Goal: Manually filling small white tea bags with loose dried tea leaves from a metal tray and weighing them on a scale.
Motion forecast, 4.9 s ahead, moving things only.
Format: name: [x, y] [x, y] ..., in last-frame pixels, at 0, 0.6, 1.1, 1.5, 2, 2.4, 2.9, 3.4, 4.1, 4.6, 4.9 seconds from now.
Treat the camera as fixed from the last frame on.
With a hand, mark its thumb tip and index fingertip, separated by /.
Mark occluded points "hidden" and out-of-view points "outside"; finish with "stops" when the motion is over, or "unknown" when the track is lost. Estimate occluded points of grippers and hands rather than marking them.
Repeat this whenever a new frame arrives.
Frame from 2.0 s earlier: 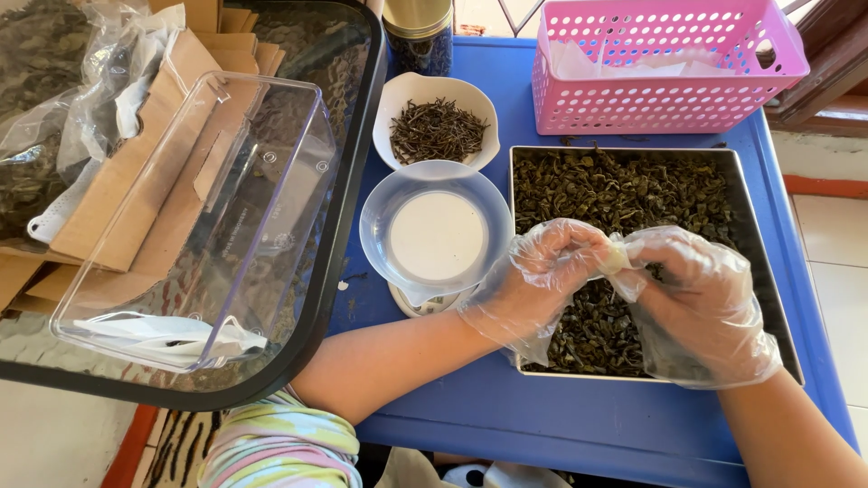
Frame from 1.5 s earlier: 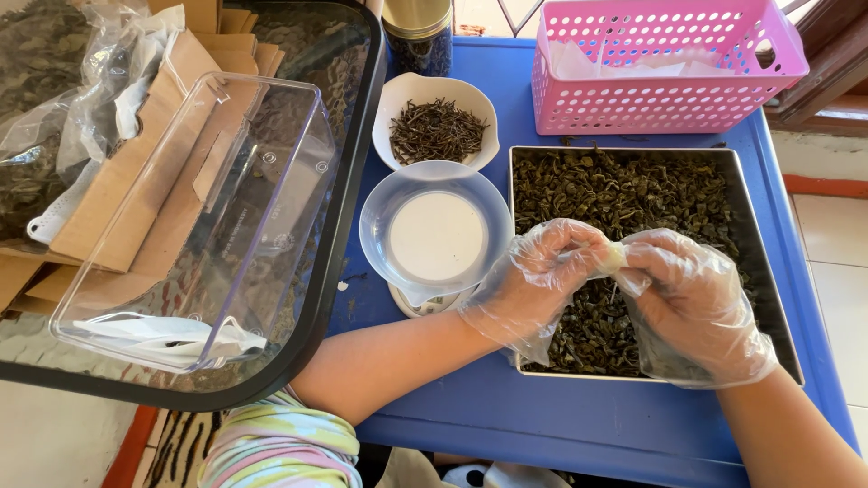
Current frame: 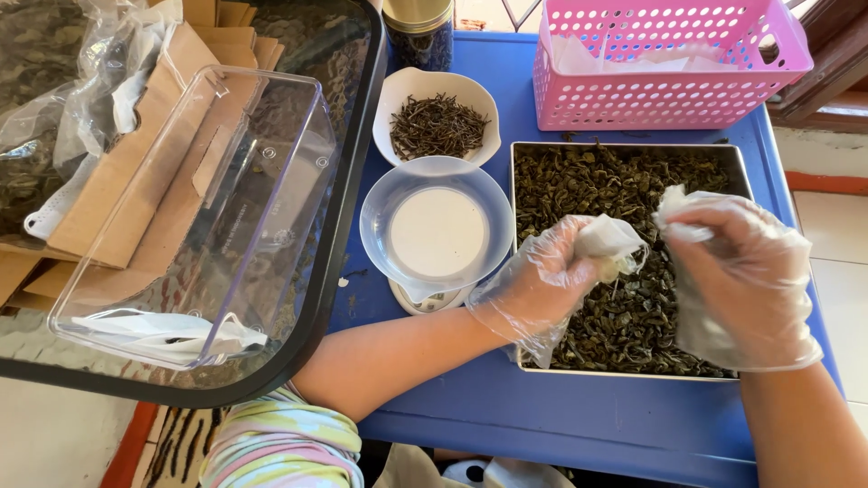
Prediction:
small white tea bag: [606, 239] [608, 240] [612, 251] [615, 252] [614, 252] [613, 253] [612, 250] [608, 247] [609, 247] [611, 255] [615, 261]
pinch of dried tea leaves: hidden hidden [674, 239] [664, 245] [650, 249] [646, 251] hidden hidden hidden hidden hidden
left hand: [615, 262]/[614, 233] [588, 264]/[608, 230] [597, 265]/[618, 241] [595, 270]/[619, 246] [596, 270]/[615, 243] [594, 272]/[617, 245] [593, 269]/[618, 242] [596, 269]/[614, 242] [620, 272]/[620, 271] [614, 249]/[644, 245] [617, 256]/[640, 245]
right hand: [671, 232]/[670, 223] [609, 289]/[616, 282] [679, 256]/[688, 234] [668, 259]/[674, 240] [659, 259]/[667, 240] [659, 261]/[666, 243] [678, 260]/[684, 237] [631, 271]/[633, 251] [637, 264]/[628, 249] [615, 283]/[602, 252] [614, 282]/[593, 260]

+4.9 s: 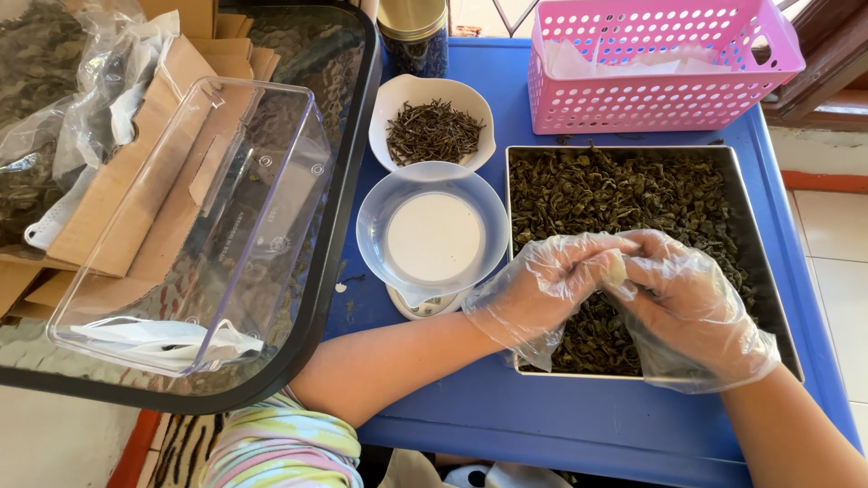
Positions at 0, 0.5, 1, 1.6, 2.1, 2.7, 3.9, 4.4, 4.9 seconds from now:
small white tea bag: [610, 263] [613, 244] [616, 270] [617, 251] [623, 267] [632, 259] [540, 241] [427, 238] [427, 238]
left hand: [611, 258]/[634, 247] [612, 270]/[612, 247] [624, 298]/[587, 305] [615, 277]/[590, 310] [607, 297]/[596, 315] [631, 296]/[612, 313] [625, 375]/[627, 370] [623, 325]/[619, 324] [627, 357]/[631, 354]
right hand: [609, 284]/[588, 262] [643, 258]/[650, 244] [612, 299]/[606, 284] [619, 260]/[607, 261] [619, 290]/[611, 274] [631, 273]/[625, 272] [566, 245]/[561, 219] [512, 201]/[501, 200] [547, 269]/[563, 285]

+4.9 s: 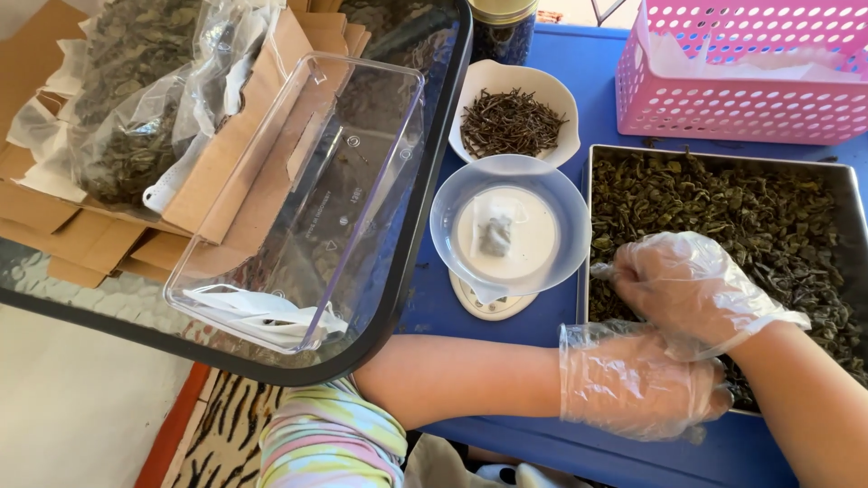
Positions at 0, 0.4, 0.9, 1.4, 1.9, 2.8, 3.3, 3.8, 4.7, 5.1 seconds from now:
small white tea bag: [495, 233] [495, 233] [495, 233] [495, 233] [495, 233] [495, 217] [683, 224] [715, 295] [694, 287] [693, 291]
left hand: [695, 380]/[701, 377] [701, 394]/[708, 388] [697, 396]/[709, 388] [700, 399]/[709, 387] [709, 429]/[709, 387] [707, 427]/[699, 398] [738, 341]/[725, 353] [718, 311]/[724, 274] [714, 320]/[711, 291] [714, 308]/[715, 284]
right hand: [623, 279]/[639, 298] [621, 278]/[638, 293] [622, 279]/[637, 291] [621, 279]/[636, 289] [643, 281]/[650, 281] [486, 229]/[488, 189] [712, 231]/[727, 196] [743, 292]/[734, 289] [737, 291]/[720, 290] [722, 292]/[703, 288]

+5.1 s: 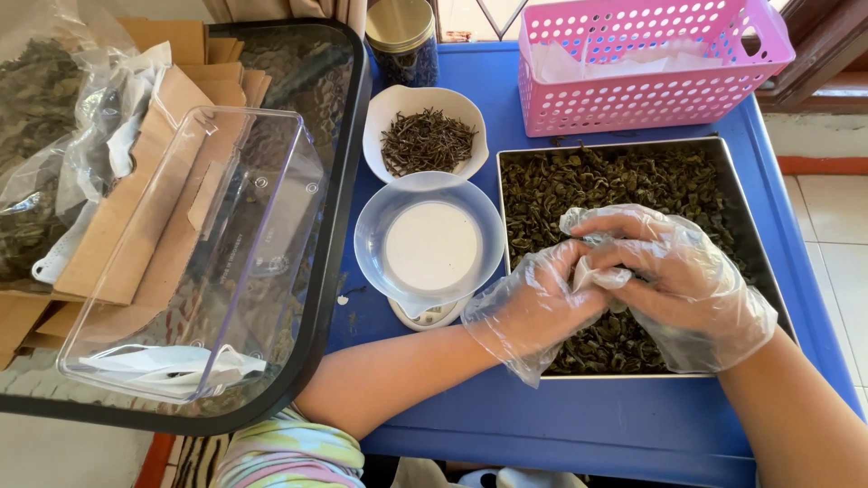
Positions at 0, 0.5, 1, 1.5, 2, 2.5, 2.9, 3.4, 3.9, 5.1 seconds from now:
small white tea bag: [593, 274] [558, 258] [560, 259] [585, 278] [585, 278] [586, 275] [579, 241] [559, 232] [580, 252] [596, 270]
left hand: [610, 287]/[613, 264] [598, 265]/[574, 262] [593, 263]/[581, 258] [607, 294]/[625, 270] [619, 292]/[618, 277] [610, 296]/[619, 268] [599, 267]/[607, 239] [573, 251]/[582, 225] [610, 277]/[612, 267] [619, 288]/[602, 295]
right hand: [603, 272]/[591, 270] [593, 276]/[584, 256] [583, 278]/[581, 255] [602, 282]/[584, 261] [615, 271]/[602, 253] [601, 274]/[590, 268] [636, 223]/[632, 224] [603, 301]/[601, 286] [637, 227]/[631, 218] [633, 254]/[635, 247]

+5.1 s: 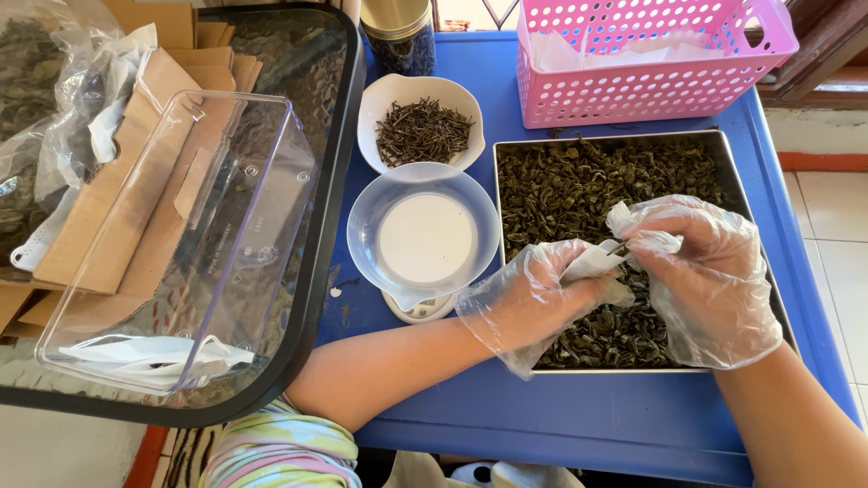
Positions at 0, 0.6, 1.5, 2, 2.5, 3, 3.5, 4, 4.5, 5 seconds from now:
small white tea bag: [593, 262] [594, 260] [595, 266] [586, 259] [587, 259] [586, 264] [588, 271] [585, 220] [415, 242] [413, 240]
left hand: [616, 280]/[598, 287] [619, 288]/[611, 283] [613, 290]/[604, 297] [606, 287]/[612, 284] [609, 290]/[605, 290] [608, 289]/[615, 288] [612, 297]/[606, 301] [632, 375]/[614, 363] [617, 348]/[610, 363] [632, 355]/[628, 347]
right hand: [630, 245]/[633, 239] [633, 242]/[641, 235] [619, 263]/[616, 255] [621, 255]/[614, 245] [611, 270]/[601, 252] [605, 275]/[600, 257] [608, 283]/[590, 271] [630, 226]/[623, 207] [436, 202]/[432, 198] [543, 213]/[558, 229]

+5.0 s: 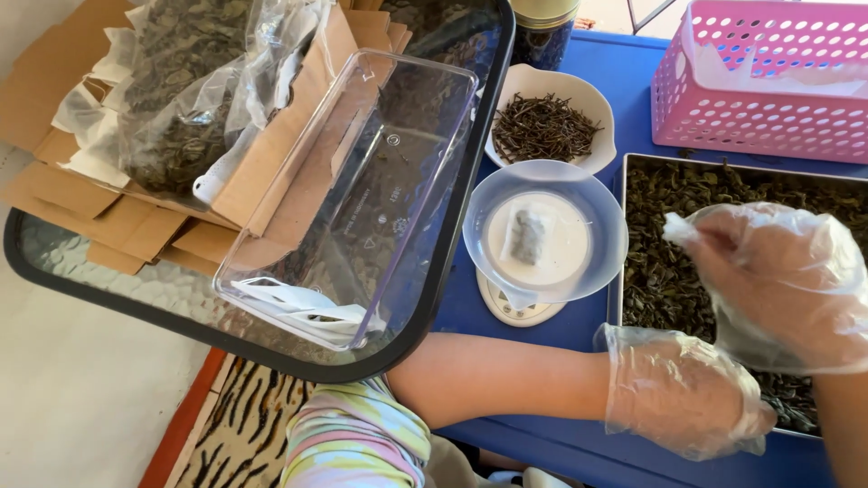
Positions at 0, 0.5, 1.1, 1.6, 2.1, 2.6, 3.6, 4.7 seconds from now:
small white tea bag: [526, 236] [526, 236] [526, 236] [526, 236] [551, 234] [486, 188] [223, 234] [242, 236]
left hand: [738, 400]/[733, 391] [736, 423]/[719, 419] [743, 425]/[722, 420] [745, 355]/[741, 352] [721, 328]/[714, 310] [674, 466]/[664, 462] [251, 316]/[163, 242] [266, 296]/[207, 230]
right hand: [687, 235]/[695, 254] [674, 273]/[690, 291] [674, 275]/[690, 289] [594, 234]/[606, 221] [535, 199]/[555, 187] [518, 133]/[515, 163] [308, 202]/[319, 225] [338, 228]/[332, 244]

